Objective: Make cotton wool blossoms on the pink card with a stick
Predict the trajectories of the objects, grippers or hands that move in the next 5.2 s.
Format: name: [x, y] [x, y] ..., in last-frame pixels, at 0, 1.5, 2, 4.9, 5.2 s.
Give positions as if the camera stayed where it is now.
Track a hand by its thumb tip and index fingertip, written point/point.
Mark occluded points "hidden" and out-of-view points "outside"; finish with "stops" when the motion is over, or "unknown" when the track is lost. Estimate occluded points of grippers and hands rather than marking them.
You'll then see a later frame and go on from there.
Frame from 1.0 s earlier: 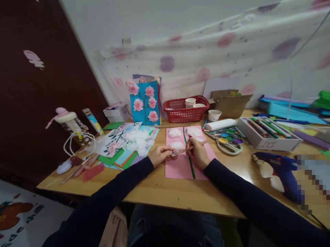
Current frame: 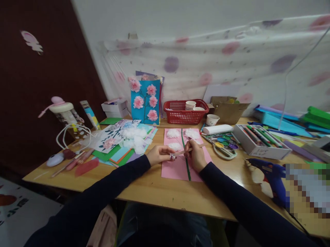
thin wooden stick: [188, 151] [194, 146] [192, 147] stops
left hand: [176, 159]/[175, 154] [176, 149]/[179, 149] [177, 149]/[179, 149] unknown
right hand: [190, 140]/[188, 151] [196, 137]/[190, 146] [192, 138]/[186, 149] [194, 138]/[191, 150] [195, 138]/[191, 149]

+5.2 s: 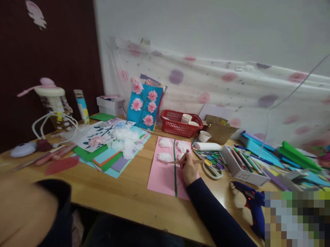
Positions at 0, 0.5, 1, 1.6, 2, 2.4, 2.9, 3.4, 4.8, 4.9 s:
small cotton wool tuft: hidden hidden hidden [130, 129] [162, 157] [162, 161] [164, 160] [164, 160] [166, 162] [166, 162]
right hand: [188, 151]/[182, 162] [186, 148]/[179, 152] [184, 148]/[176, 154] [184, 149]/[177, 154] [180, 151]/[174, 159] [180, 152]/[175, 161] [179, 151]/[174, 160] [180, 151]/[176, 159] [183, 151]/[178, 159] [183, 151]/[178, 159]

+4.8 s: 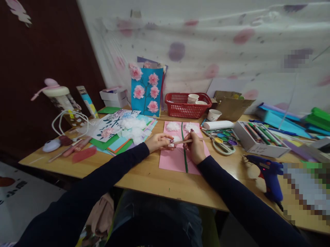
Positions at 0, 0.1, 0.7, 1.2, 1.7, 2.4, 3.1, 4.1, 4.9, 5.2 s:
thin wooden stick: [187, 141] [187, 142] [190, 140] [190, 139] [191, 141] [186, 142] [195, 140] [193, 140] [190, 141] [190, 141]
left hand: [173, 143]/[173, 139] [173, 145]/[172, 139] [167, 140]/[168, 137] [175, 143]/[177, 135] [175, 142]/[177, 134] [170, 138]/[174, 133] [139, 120]/[141, 123] [136, 126]/[134, 126] [176, 143]/[175, 135] [174, 142]/[175, 135]

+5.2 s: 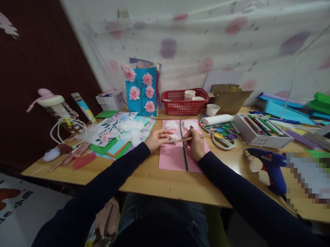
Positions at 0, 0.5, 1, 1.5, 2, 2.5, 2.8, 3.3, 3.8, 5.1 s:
thin wooden stick: [188, 139] [189, 139] [188, 139] [187, 139] [187, 139] [183, 139] [183, 139] [182, 140] [180, 138] [183, 137]
left hand: [172, 141]/[172, 135] [172, 141]/[171, 134] [172, 146]/[172, 137] [173, 143]/[172, 136] [167, 139]/[166, 130] [166, 140]/[164, 129] [167, 142]/[166, 131] [166, 141]/[166, 131] [166, 141]/[167, 131] [168, 140]/[169, 140]
right hand: [191, 129]/[186, 138] [193, 128]/[187, 137] [191, 129]/[186, 139] [192, 128]/[187, 138] [184, 129]/[181, 140] [178, 130]/[176, 140] [179, 129]/[177, 139] [176, 132]/[175, 141] [176, 129]/[175, 140] [187, 126]/[182, 136]

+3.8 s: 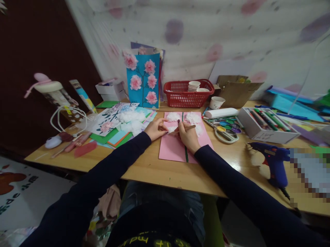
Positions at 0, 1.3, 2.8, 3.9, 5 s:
thin wooden stick: [183, 130] [185, 129] [182, 129] [193, 127] [187, 128]
left hand: [167, 133]/[169, 123] [170, 132]/[171, 132] [170, 130]/[171, 131] [132, 106]/[133, 97] [166, 118]/[164, 112]
right hand: [179, 121]/[177, 131] [190, 118]/[185, 128] [189, 124]/[186, 127] [196, 121]/[193, 125] [188, 121]/[187, 126]

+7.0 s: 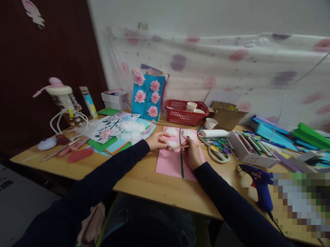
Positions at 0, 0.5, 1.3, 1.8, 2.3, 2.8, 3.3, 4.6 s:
left hand: [169, 149]/[169, 138] [172, 147]/[171, 139] [168, 137]/[169, 131] [168, 144]/[168, 141] [165, 145]/[167, 143] [166, 146]/[167, 144] [167, 146]/[168, 145] [161, 146]/[166, 142]
right hand: [187, 139]/[184, 145] [188, 138]/[185, 144] [184, 137]/[181, 146] [191, 136]/[187, 144] [184, 138]/[180, 146] [183, 137]/[179, 146] [187, 137]/[181, 147] [183, 136]/[177, 144]

